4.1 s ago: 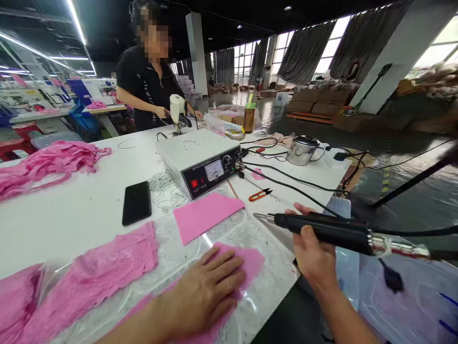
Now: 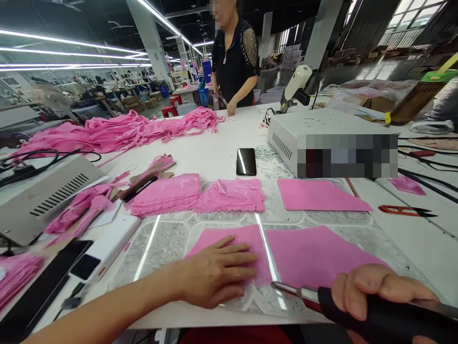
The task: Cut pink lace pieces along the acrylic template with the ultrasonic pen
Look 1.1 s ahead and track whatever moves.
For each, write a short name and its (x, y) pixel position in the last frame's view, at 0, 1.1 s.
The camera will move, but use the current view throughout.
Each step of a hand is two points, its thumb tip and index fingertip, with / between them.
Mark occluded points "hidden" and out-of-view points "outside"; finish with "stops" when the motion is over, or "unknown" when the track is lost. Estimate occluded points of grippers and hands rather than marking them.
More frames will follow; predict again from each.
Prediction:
black ultrasonic cutting pen: (386, 318) (396, 324)
left hand: (245, 296)/(258, 278) (239, 306)/(254, 282)
right hand: (408, 325)/(385, 296) (420, 330)/(386, 300)

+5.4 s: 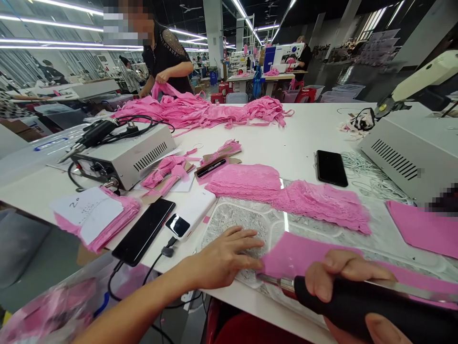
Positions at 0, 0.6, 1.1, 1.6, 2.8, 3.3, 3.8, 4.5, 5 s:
black ultrasonic cutting pen: hidden (368, 305) (367, 303) hidden hidden outside outside outside (421, 245)
left hand: (238, 259)/(261, 268) (240, 261)/(263, 269) (241, 263)/(262, 269) (237, 260)/(264, 267) (321, 289)/(351, 274) (319, 293)/(347, 276) (318, 293)/(347, 275) (291, 296)/(300, 269) (273, 311)/(276, 276)

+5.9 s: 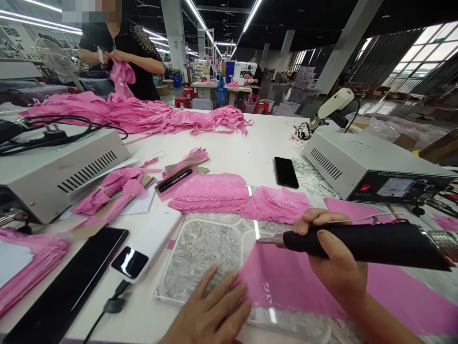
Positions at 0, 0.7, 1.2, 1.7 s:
black ultrasonic cutting pen: (354, 244) (346, 253) (335, 265) (325, 269)
left hand: outside/(249, 305) outside/(242, 315) stops
right hand: (319, 230)/(320, 228) (316, 237)/(315, 237) (316, 253)/(309, 246) (307, 255)/(303, 251)

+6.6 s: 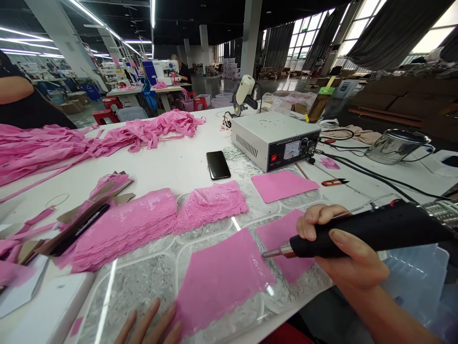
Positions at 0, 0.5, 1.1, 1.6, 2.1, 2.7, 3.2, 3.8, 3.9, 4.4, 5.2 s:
black ultrasonic cutting pen: (358, 234) (358, 233) (359, 194) (335, 180) (329, 183) (325, 183) (340, 187) (336, 190) (336, 190) (350, 199) (353, 201)
right hand: (332, 227)/(325, 224) (330, 231)/(323, 229) (329, 192)/(324, 189) (312, 184)/(305, 182) (311, 187)/(302, 183) (306, 189)/(298, 187) (323, 191)/(313, 189) (319, 197)/(310, 196) (315, 198)/(309, 197) (337, 208)/(326, 209) (335, 213)/(326, 214)

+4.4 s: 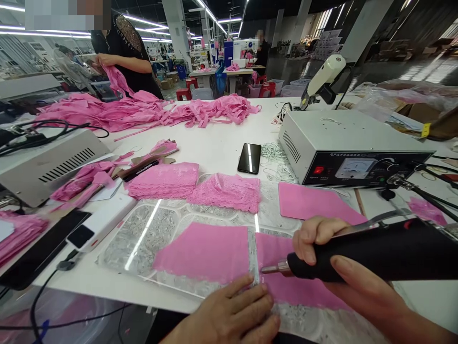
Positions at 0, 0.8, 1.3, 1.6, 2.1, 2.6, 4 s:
black ultrasonic cutting pen: (365, 254) (369, 259) outside (449, 244) (419, 237) (429, 235) outside
left hand: (277, 339)/(274, 320) (275, 332)/(274, 320) (266, 296)/(271, 281) (263, 268)/(270, 251) (258, 266)/(268, 250) stops
right hand: (336, 254)/(326, 248) (331, 258)/(322, 253) (411, 223)/(399, 217) (390, 230)/(382, 223) (374, 226)/(362, 218) (379, 224)/(369, 217) (448, 230)/(441, 228)

